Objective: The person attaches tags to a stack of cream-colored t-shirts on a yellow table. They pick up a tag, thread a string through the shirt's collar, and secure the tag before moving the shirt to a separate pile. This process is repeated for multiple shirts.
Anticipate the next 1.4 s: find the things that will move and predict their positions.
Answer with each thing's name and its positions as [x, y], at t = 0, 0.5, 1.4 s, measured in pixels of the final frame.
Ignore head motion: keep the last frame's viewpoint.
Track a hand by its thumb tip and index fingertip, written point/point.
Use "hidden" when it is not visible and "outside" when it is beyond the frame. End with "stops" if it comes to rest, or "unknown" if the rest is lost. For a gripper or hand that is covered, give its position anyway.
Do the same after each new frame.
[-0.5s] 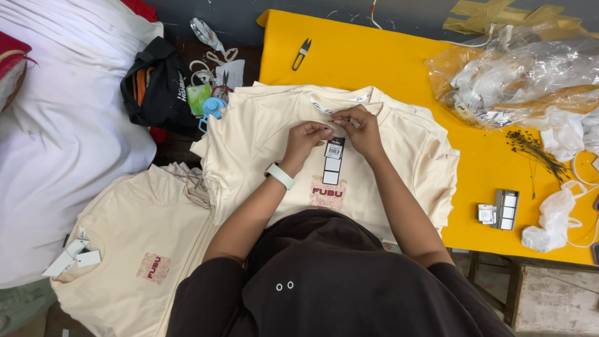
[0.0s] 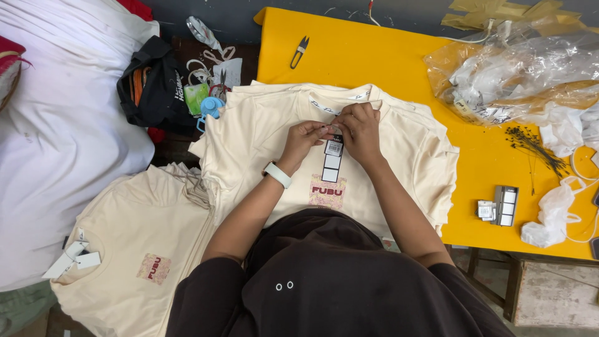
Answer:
left hand: [328, 129]/[330, 126] [327, 132]/[325, 129] [190, 170]/[187, 160]
right hand: [334, 122]/[337, 124] [331, 124]/[333, 126] [450, 233]/[450, 237]

